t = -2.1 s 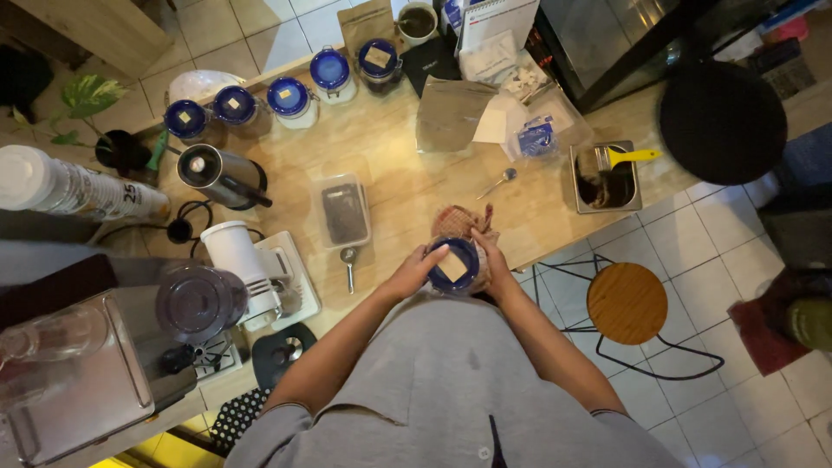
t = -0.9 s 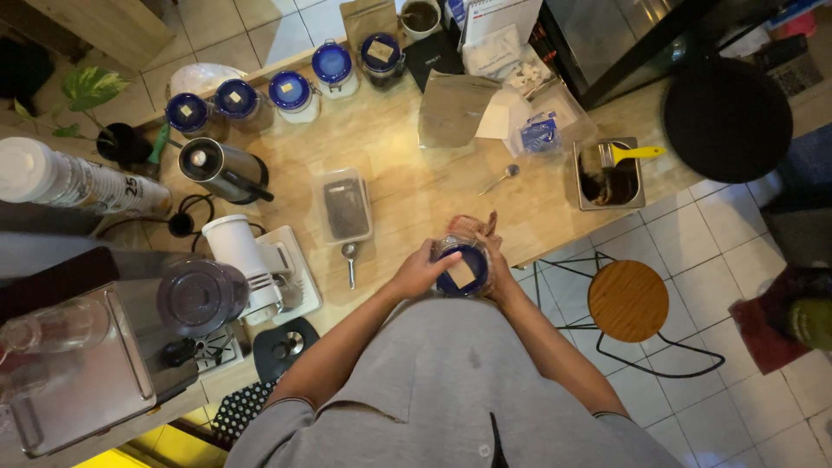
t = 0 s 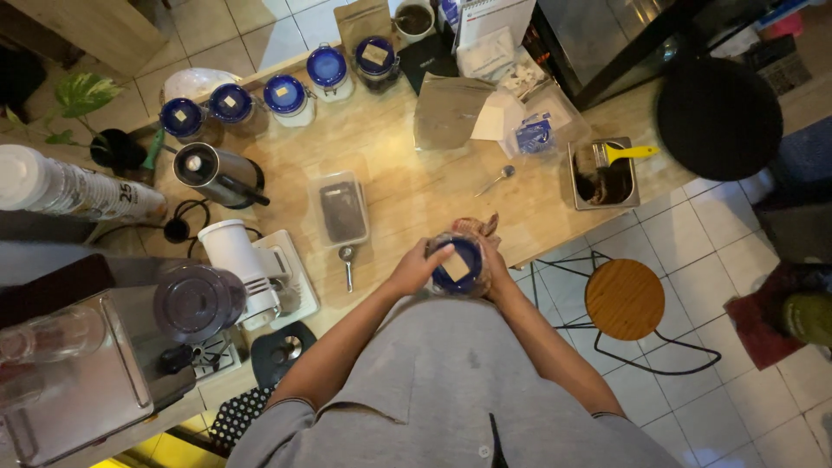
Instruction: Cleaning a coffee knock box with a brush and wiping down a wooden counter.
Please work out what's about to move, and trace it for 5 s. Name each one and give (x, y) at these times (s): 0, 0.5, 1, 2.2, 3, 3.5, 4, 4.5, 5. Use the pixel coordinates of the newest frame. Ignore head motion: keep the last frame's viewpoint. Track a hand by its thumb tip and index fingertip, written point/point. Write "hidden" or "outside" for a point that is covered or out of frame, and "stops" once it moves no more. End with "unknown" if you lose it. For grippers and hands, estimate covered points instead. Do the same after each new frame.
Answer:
glass jar with blue labelled lid: (456, 264) (438, 256) (427, 257) (452, 267) (447, 271) (449, 273) (449, 269) (452, 269) (446, 262)
red checked cloth: (476, 231) (454, 215) (431, 230) (474, 244) (467, 237) (468, 237) (469, 238) (467, 233) (481, 236)
left hand: (455, 250)/(439, 249) (440, 236)/(425, 244) (428, 249)/(419, 232) (451, 253)/(438, 256) (452, 258)/(437, 250) (452, 257)/(438, 254) (451, 257)/(437, 252) (451, 255)/(438, 253) (447, 251)/(419, 245)
right hand: (476, 230)/(465, 239) (448, 232)/(456, 239) (449, 257)/(441, 233) (468, 239)/(454, 238) (469, 232)/(450, 233) (464, 237)/(448, 230) (469, 243)/(453, 239) (474, 234)/(456, 235) (472, 229)/(469, 236)

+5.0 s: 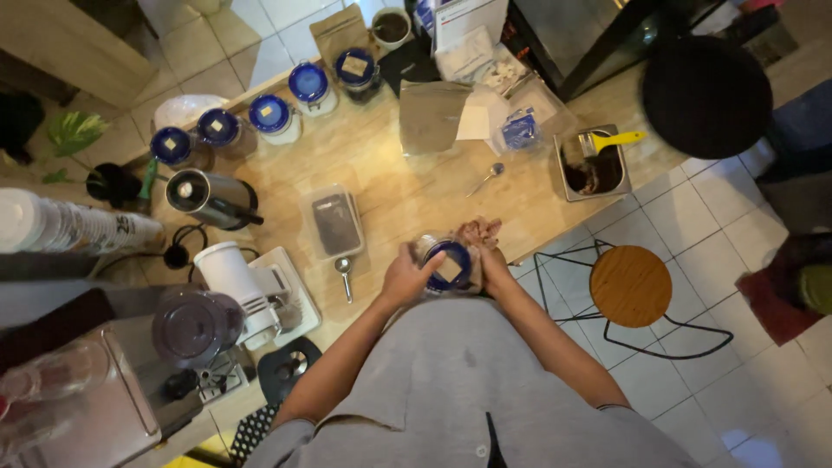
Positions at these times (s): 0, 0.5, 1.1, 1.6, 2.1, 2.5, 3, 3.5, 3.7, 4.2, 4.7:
glass jar with blue labelled lid: (446, 264) (421, 263) (387, 227) (388, 221) (387, 201) (392, 197) (408, 180) stops
red checked cloth: (480, 235) (434, 231) (456, 248) (444, 231) (440, 223) (441, 246) (473, 270) (477, 216) (489, 209) (512, 192) (512, 192)
yellow-handled brush: (610, 140) (610, 140) (610, 140) (610, 140) (610, 140) (610, 140) (610, 140) (610, 140) (610, 140) (622, 129) (660, 83)
square steel knock box: (591, 164) (591, 164) (591, 164) (591, 164) (591, 164) (591, 164) (591, 164) (591, 164) (591, 164) (591, 164) (604, 148)
left hand: (445, 252)/(418, 249) (417, 248)/(404, 260) (372, 219)/(383, 233) (378, 214)/(392, 237) (379, 193)/(380, 204) (383, 192)/(384, 212) (403, 231)/(400, 229) (457, 251)/(452, 232) (455, 243)/(448, 225) (530, 215)/(540, 203) (564, 180)/(561, 192)
right hand: (470, 229)/(468, 236) (431, 255)/(427, 243) (436, 289)/(438, 260) (439, 273)/(427, 247) (433, 266)/(424, 238) (431, 293)/(422, 265) (463, 268)/(458, 258) (496, 254)/(491, 236) (528, 240)/(521, 219) (613, 158)/(615, 125) (653, 115)/(651, 93)

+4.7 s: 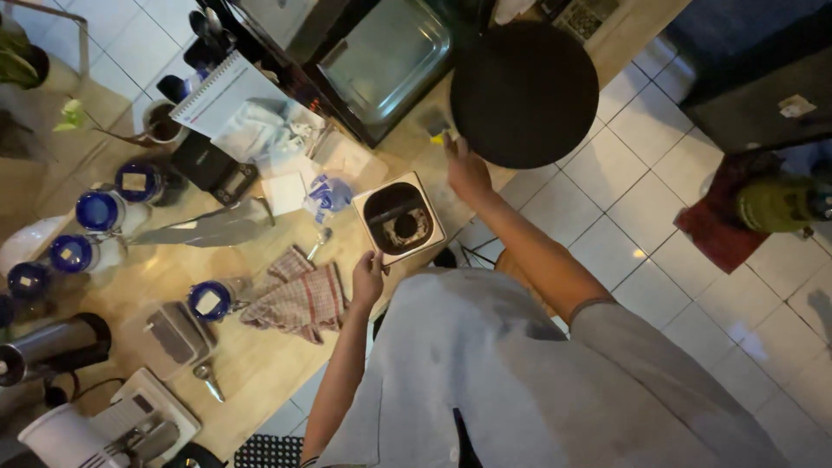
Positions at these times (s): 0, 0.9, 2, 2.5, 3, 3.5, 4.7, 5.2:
yellow-handled brush: (442, 134) (438, 238) (362, 306) (370, 275) (369, 264) stops
square steel knock box: (399, 218) (397, 196) (424, 169) stops
wooden cabinet door: hidden hidden hidden hidden (321, 358) (310, 372) (345, 397) (330, 377)
wooden cabinet door: hidden hidden hidden hidden hidden (436, 256) (436, 256) (393, 297)
left hand: (379, 251)/(384, 262) (376, 227)/(375, 238) (358, 341)/(356, 331) (376, 328)/(361, 310) (369, 313)/(365, 304) (371, 323)/(372, 328) (372, 465)/outside outside
right hand: (454, 164)/(443, 142) (431, 242)/(429, 245) (384, 308)/(381, 299) (398, 287)/(383, 263) (427, 300)/(411, 275) (507, 336)/(504, 318) (457, 317)/(450, 302) (401, 308)/(402, 304)

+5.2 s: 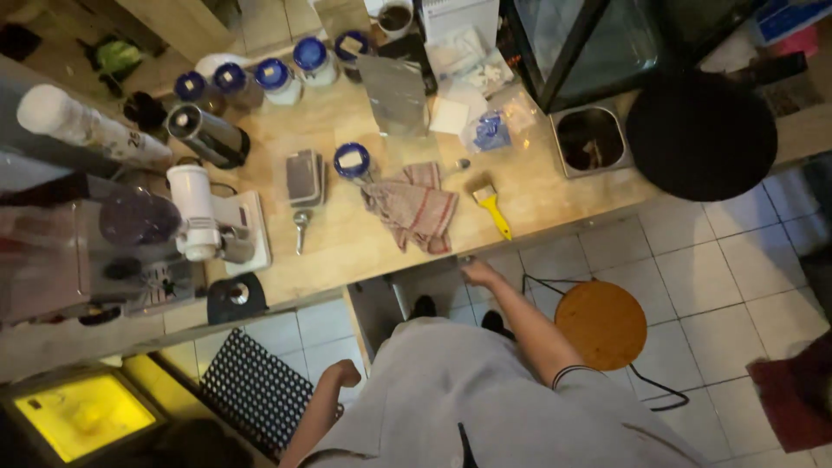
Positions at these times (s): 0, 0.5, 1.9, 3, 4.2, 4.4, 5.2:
yellow-handled brush: (490, 205) (490, 205) (484, 191) (599, 154) (539, 207) (518, 225) (577, 176)
square steel knock box: (590, 140) (590, 140) (570, 130) (548, 175) (484, 279) (475, 269) (488, 245)
wooden cabinet door: (462, 259) (513, 259) (573, 229) stops
left hand: (357, 385)/(348, 385) (348, 310)/(356, 295) (540, 163)/(521, 163) (507, 202)/(506, 207) (468, 301)/(466, 304) (465, 294)/(459, 292) (464, 268)/(460, 270)
right hand: (463, 273)/(463, 272) (495, 293)/(506, 302) (480, 208)/(480, 197) (591, 173)/(593, 165) (539, 223)/(540, 213) (520, 240)/(518, 231) (572, 195)/(574, 185)

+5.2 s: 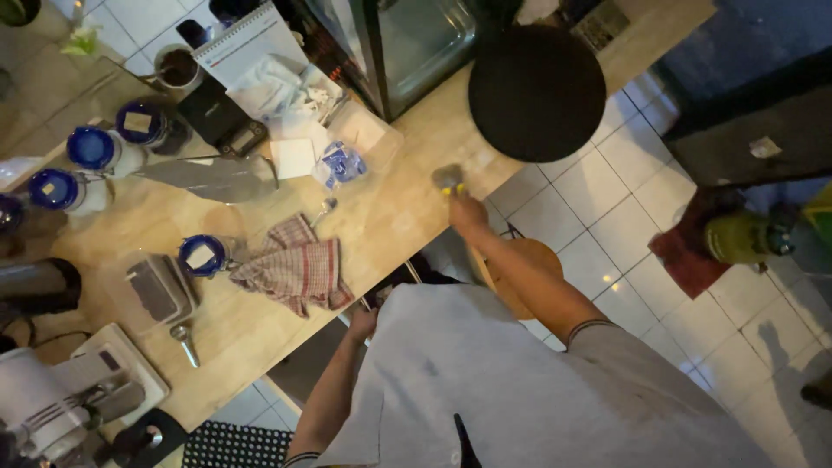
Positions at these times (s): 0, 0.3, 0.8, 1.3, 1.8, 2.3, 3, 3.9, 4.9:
yellow-handled brush: (454, 187) (402, 261) (456, 153) (399, 254) (408, 280) (393, 256) (426, 193) (412, 206) (397, 234)
right hand: (455, 205)/(454, 191) (413, 266)/(413, 262) (462, 171)/(462, 152) (412, 263)/(416, 264) (421, 278)/(413, 277) (409, 268)/(411, 260) (442, 217)/(442, 205) (429, 223)/(419, 206) (419, 248)/(402, 234)

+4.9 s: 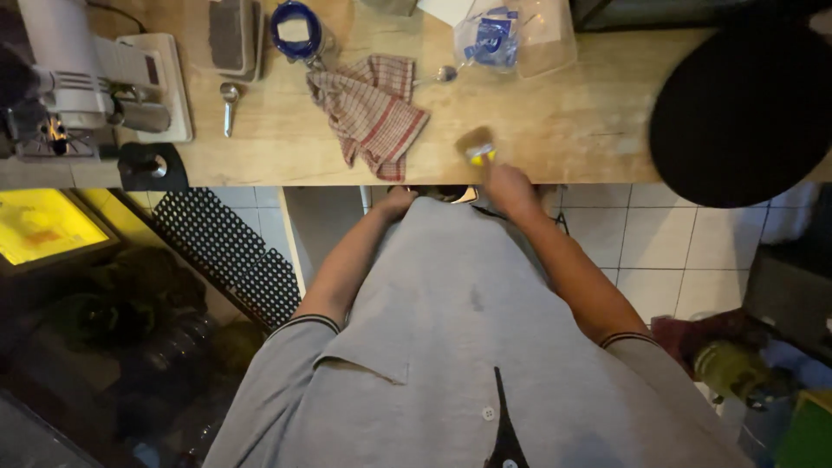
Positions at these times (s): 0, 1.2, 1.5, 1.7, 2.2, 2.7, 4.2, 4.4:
yellow-handled brush: (481, 153) (507, 163) (492, 163) (509, 152) (475, 136) (428, 142) (460, 177) (468, 155)
square steel knock box: (442, 194) (436, 188) (421, 183) (413, 182) (416, 186) (422, 185) (441, 190) (442, 191)
left hand: (417, 197)/(415, 192) (424, 192)/(422, 191) (404, 192)/(402, 193) (399, 195)/(397, 200) (401, 199)/(397, 203) (404, 205)/(403, 207) (421, 196)/(419, 199) (422, 197)/(419, 201)
right hand: (490, 182)/(485, 158) (506, 186)/(512, 167) (496, 183)/(501, 164) (507, 172)/(515, 154) (478, 155)/(479, 137) (439, 156)/(433, 145) (479, 187)/(473, 176) (482, 174)/(478, 157)

